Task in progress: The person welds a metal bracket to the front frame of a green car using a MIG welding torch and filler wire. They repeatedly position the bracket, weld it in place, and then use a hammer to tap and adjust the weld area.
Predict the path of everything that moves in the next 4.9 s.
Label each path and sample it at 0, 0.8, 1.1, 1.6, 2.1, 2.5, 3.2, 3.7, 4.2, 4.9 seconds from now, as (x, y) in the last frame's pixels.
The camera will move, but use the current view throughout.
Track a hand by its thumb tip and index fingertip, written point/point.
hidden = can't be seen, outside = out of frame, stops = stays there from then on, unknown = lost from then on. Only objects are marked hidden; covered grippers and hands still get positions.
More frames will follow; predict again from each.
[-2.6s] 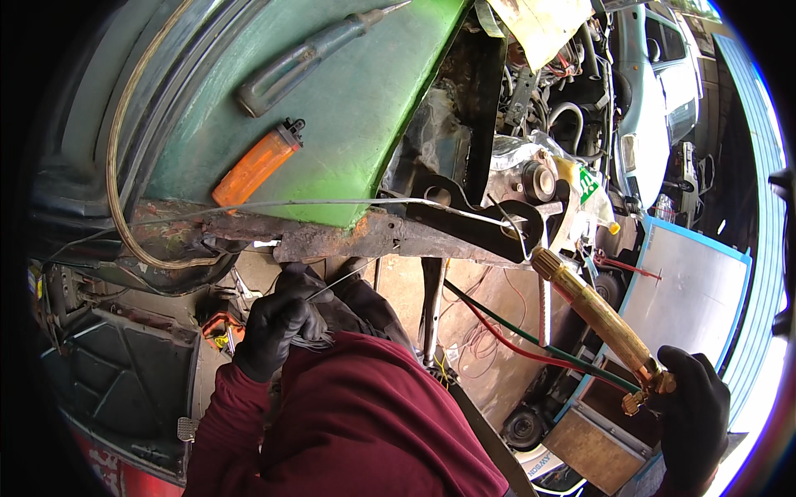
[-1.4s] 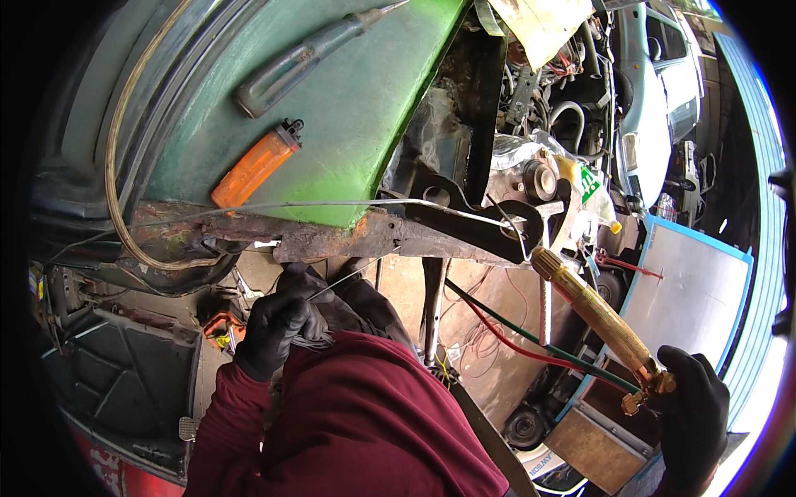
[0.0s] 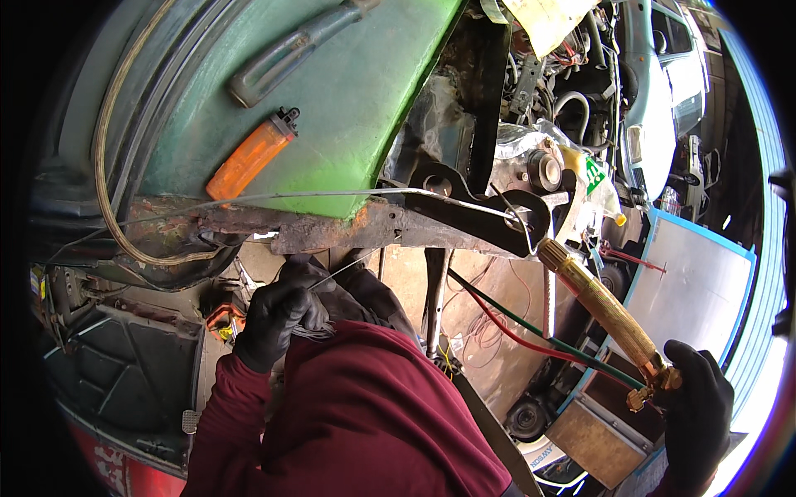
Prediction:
brass gas welding torch with hoses: (590, 292) (590, 292) (590, 293) (590, 294) (581, 296) (617, 278) (607, 295) (613, 318) (627, 304) (561, 289)
coiled filler wire: (305, 319) (304, 320) (304, 320) (305, 320) (303, 319) (297, 315) (291, 320) (319, 364) (436, 450) (504, 381)
right hand: (666, 400)/(675, 353) (668, 393)/(675, 352) (672, 388)/(676, 352) (671, 392)/(676, 351) (661, 403)/(668, 358) (663, 401)/(670, 363) (615, 393)/(608, 363) (598, 363)/(585, 335) (595, 344)/(579, 317) (573, 339)/(568, 308)

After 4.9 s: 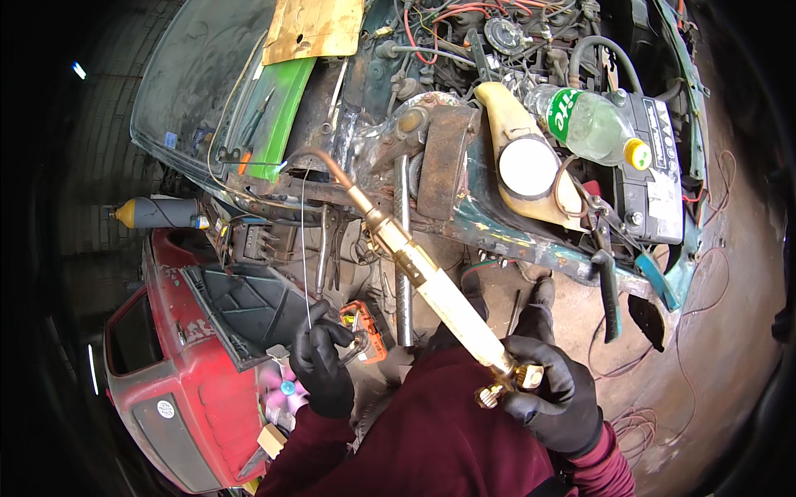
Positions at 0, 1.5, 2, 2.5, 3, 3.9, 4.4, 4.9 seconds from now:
brass gas welding torch with hoses: (417, 263) (494, 112) (504, 130) stops
coiled filler wire: (312, 333) (382, 375) (408, 395) (435, 421) (465, 437) (458, 417) (446, 409) (458, 406)
left hand: (311, 332)/(324, 306) (386, 385)/(386, 379) (411, 394)/(411, 392) (433, 415)/(441, 416) (466, 432)/(470, 430) (458, 410)/(455, 410) (444, 385)/(437, 383) (458, 377)/(456, 377)
right hand: (496, 410)/(512, 345) (563, 159)/(598, 132) (602, 159)/(614, 115) (278, 305)/(239, 238) (411, 409)/(398, 372) (522, 393)/(518, 374) (531, 380)/(529, 359) (525, 374)/(520, 359)

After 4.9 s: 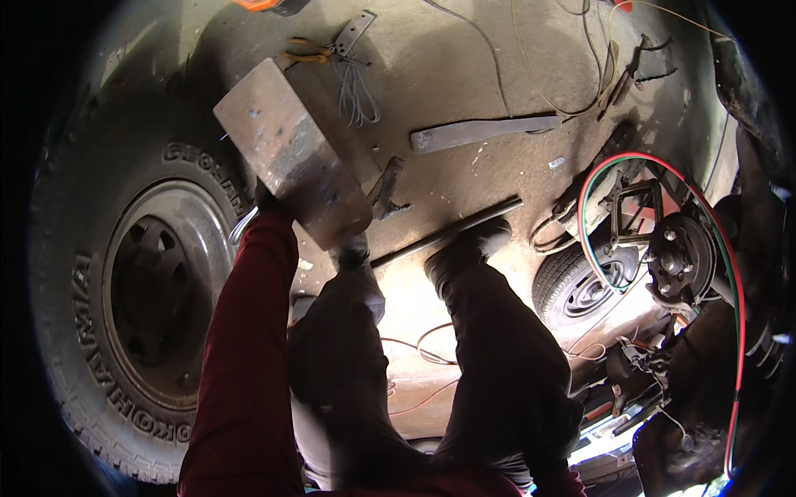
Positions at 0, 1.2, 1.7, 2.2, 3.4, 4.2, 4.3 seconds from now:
coiled filler wire: (245, 224) (201, 320) outside hidden hidden hidden hidden
rusty rectangular metal block: (292, 152) (303, 202) (303, 202) (303, 202) hidden hidden hidden
small red-handled hand tool: hidden (253, 320) outside hidden hidden hidden hidden
left hand: (291, 176)/(286, 170) (224, 311)/(219, 312) outside unknown
right hand: (527, 411)/(550, 391) (535, 415)/(542, 391) (589, 477)/(605, 446) (680, 496)/(699, 485) (609, 457)/(604, 457) (640, 457)/(633, 461) (641, 456)/(633, 460)

